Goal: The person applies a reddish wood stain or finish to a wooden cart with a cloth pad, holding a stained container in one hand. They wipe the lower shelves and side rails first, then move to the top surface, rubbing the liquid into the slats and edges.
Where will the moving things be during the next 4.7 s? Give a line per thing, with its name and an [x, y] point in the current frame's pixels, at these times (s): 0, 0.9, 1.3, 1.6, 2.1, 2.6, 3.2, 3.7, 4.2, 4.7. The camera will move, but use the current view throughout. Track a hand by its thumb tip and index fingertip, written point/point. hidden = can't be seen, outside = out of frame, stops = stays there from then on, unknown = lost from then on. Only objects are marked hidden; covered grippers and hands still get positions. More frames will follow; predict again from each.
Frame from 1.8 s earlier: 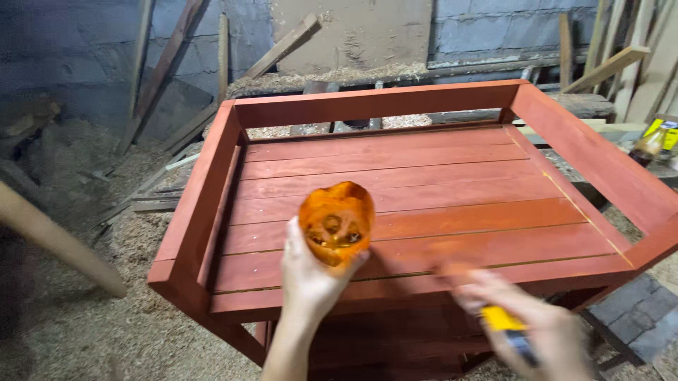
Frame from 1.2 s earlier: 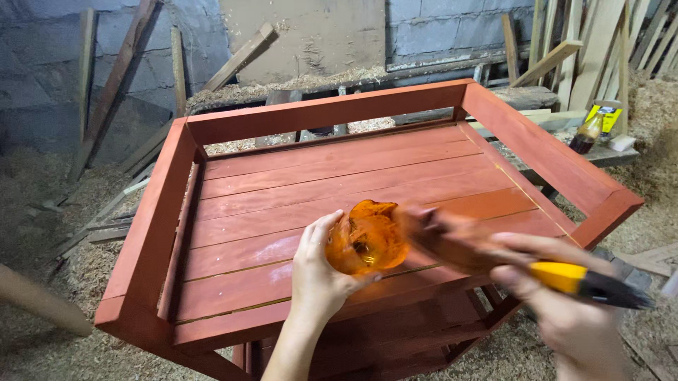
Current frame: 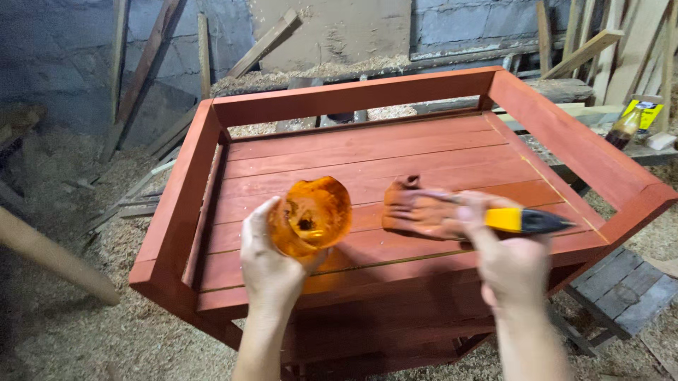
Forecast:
orange-stained cut plastic bottle container: [310, 219] [294, 212] [296, 219] [300, 211] [285, 214] [357, 219] [401, 219] [388, 215] stops
cloth-wrapped brush with yellow and black handle: [471, 215] [379, 296] [508, 272] [425, 305] [358, 302] [522, 248] [504, 285] [567, 278] [567, 268] [522, 214]
left hand: [329, 247]/[280, 201] [321, 237]/[261, 198] [323, 246]/[264, 207] [329, 239]/[270, 199] [316, 240]/[254, 203] [382, 247]/[329, 199] [418, 245]/[361, 201] [415, 244]/[358, 203] stops
right hand: [465, 213]/[466, 199] [393, 310]/[379, 281] [499, 270]/[499, 252] [436, 313]/[424, 283] [378, 309]/[361, 290] [520, 254]/[513, 231] [515, 295]/[505, 262] [561, 291]/[553, 262] [557, 282]/[550, 259] [528, 222]/[526, 203]

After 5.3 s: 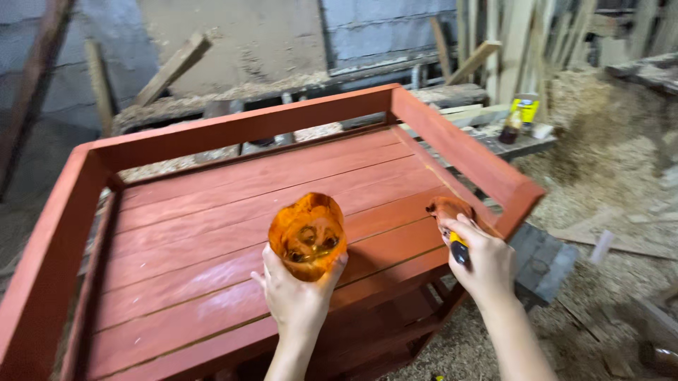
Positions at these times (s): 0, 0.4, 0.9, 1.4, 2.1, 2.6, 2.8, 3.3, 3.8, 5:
orange-stained cut plastic bottle container: [307, 237] [123, 290] outside outside outside [124, 322] [176, 307] [224, 307] [151, 290] outside
cloth-wrapped brush with yellow and black handle: [452, 230] [273, 314] [209, 342] [185, 344] [183, 368] [377, 277] [387, 231] [261, 304] [320, 202] [157, 255]
left hand: [343, 255]/[274, 233] [191, 298]/[104, 288] [77, 367]/outside outside outside [185, 329]/[65, 328] [215, 326]/[105, 303] [231, 314]/[157, 278] [187, 308]/[74, 291] [91, 344]/outside
right hand: [452, 243]/[444, 219] [281, 327]/[258, 307] [227, 345]/[203, 350] [212, 347]/[182, 354] [214, 372]/outside [379, 273]/[360, 272] [392, 247]/[372, 238] [259, 324]/[228, 306] [316, 214]/[309, 189] [153, 251]/[167, 254]

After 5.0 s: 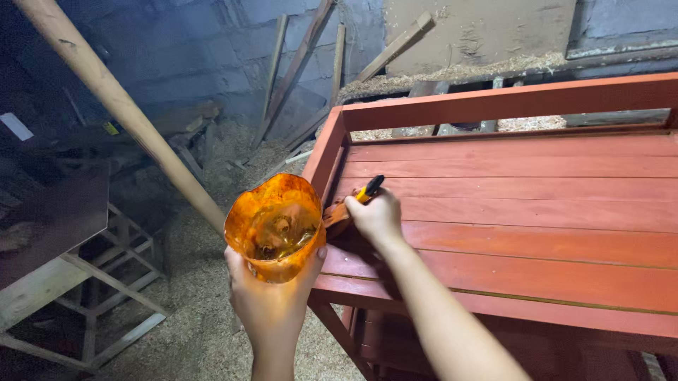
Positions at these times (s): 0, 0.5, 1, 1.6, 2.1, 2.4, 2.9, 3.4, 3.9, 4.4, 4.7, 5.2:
orange-stained cut plastic bottle container: [274, 228] [290, 220] [288, 228] [381, 205] [415, 218] [433, 220] [434, 221] [366, 197] [361, 191] [321, 206] [310, 203] [299, 208]
cloth-wrapped brush with yellow and black handle: [354, 203] [533, 216] [355, 200] [655, 217] outside [580, 187] [460, 223] [495, 168] [572, 194] [372, 183] [441, 183] [403, 186]
left hand: [321, 247]/[256, 230] [333, 239]/[276, 222] [331, 248]/[272, 226] [415, 232]/[361, 202] [431, 248]/[380, 191] [451, 248]/[404, 188] [450, 233]/[407, 177] [386, 226]/[332, 183] [389, 218]/[327, 180] [357, 227]/[289, 205] [349, 223]/[281, 206] [336, 228]/[273, 210]
right hand: [352, 199]/[361, 206] [516, 208]/[529, 212] [349, 197]/[359, 201] [640, 213]/[677, 216] outside [558, 189]/[553, 172] [459, 238]/[449, 209] [488, 165]/[488, 158] [555, 183]/[568, 183] [368, 181]/[372, 182] [435, 182]/[445, 185] [399, 180]/[410, 179]

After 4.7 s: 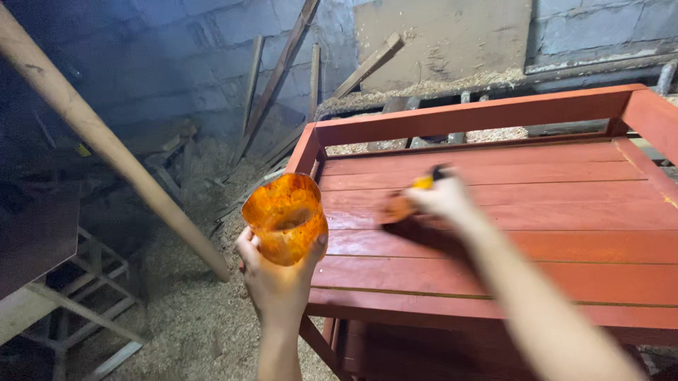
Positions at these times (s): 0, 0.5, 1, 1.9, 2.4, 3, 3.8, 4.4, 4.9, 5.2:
orange-stained cut plastic bottle container: [285, 218] [274, 223] [305, 218] [360, 196] [319, 203] [387, 208] [389, 210] [432, 211] [374, 214] [383, 218]
cloth-wrapped brush with yellow and black handle: [414, 193] [379, 197] [371, 188] [490, 199] [410, 184] [667, 196] [596, 211] [622, 243] [489, 223] [517, 175]
left hand: [324, 235]/[256, 222] [311, 241]/[249, 226] [340, 238]/[279, 219] [389, 222]/[337, 197] [351, 224]/[302, 206] [414, 235]/[362, 204] [420, 236]/[367, 205] [462, 241]/[406, 207] [404, 240]/[352, 210] [398, 250]/[350, 194]
right hand: [409, 192]/[418, 194] [374, 191]/[386, 190] [367, 187]/[378, 190] [501, 212]/[500, 205] [406, 179]/[415, 178] [662, 193]/[671, 187] [586, 224]/[576, 206] [622, 265]/[609, 237] [492, 229]/[487, 215] [516, 179]/[515, 166]

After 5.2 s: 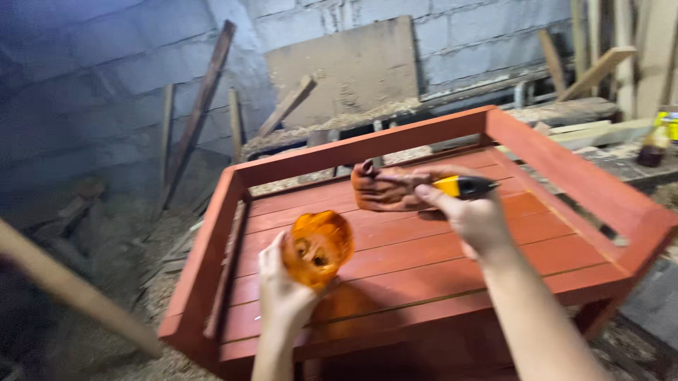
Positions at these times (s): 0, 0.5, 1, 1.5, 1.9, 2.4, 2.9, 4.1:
orange-stained cut plastic bottle container: [317, 249] [311, 251] [287, 225] [286, 225] [274, 240] [285, 237] [323, 225] [350, 221]
cloth-wrapped brush with yellow and black handle: [422, 188] [332, 241] [353, 193] [405, 198] [391, 217] [456, 205] [408, 219] [507, 185]
left hand: [337, 278]/[281, 231] [326, 264]/[279, 222] [309, 240]/[257, 213] [313, 247]/[255, 226] [303, 257]/[240, 240] [314, 257]/[252, 238] [349, 250]/[290, 224] [375, 247]/[320, 214]
right hand: [422, 192]/[419, 181] [331, 251]/[316, 236] [350, 196]/[343, 188] [400, 192]/[403, 192] [394, 222]/[389, 217] [455, 208]/[450, 196] [412, 225]/[408, 216] [510, 187]/[508, 181]

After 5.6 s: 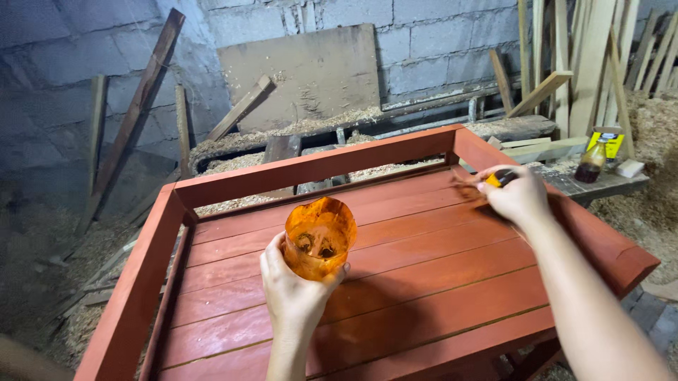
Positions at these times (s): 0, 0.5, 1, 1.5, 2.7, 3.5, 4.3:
orange-stained cut plastic bottle container: [319, 238] [251, 264] [204, 307] [185, 310] [220, 286] [238, 273] [176, 299]
cloth-wrapped brush with yellow and black handle: [484, 180] [341, 214] [286, 221] [299, 214] [353, 193] [267, 263] [253, 233]
left hand: [343, 266]/[286, 234] [288, 287]/[213, 271] [249, 322]/[160, 321] [234, 321]/[150, 325] [255, 304]/[174, 287] [265, 286]/[195, 256] [220, 310]/[128, 315]
right hand: [477, 187]/[476, 181] [339, 219]/[338, 212] [278, 222]/[278, 218] [289, 210]/[292, 210] [345, 192]/[343, 190] [270, 273]/[254, 263] [250, 227]/[256, 225]

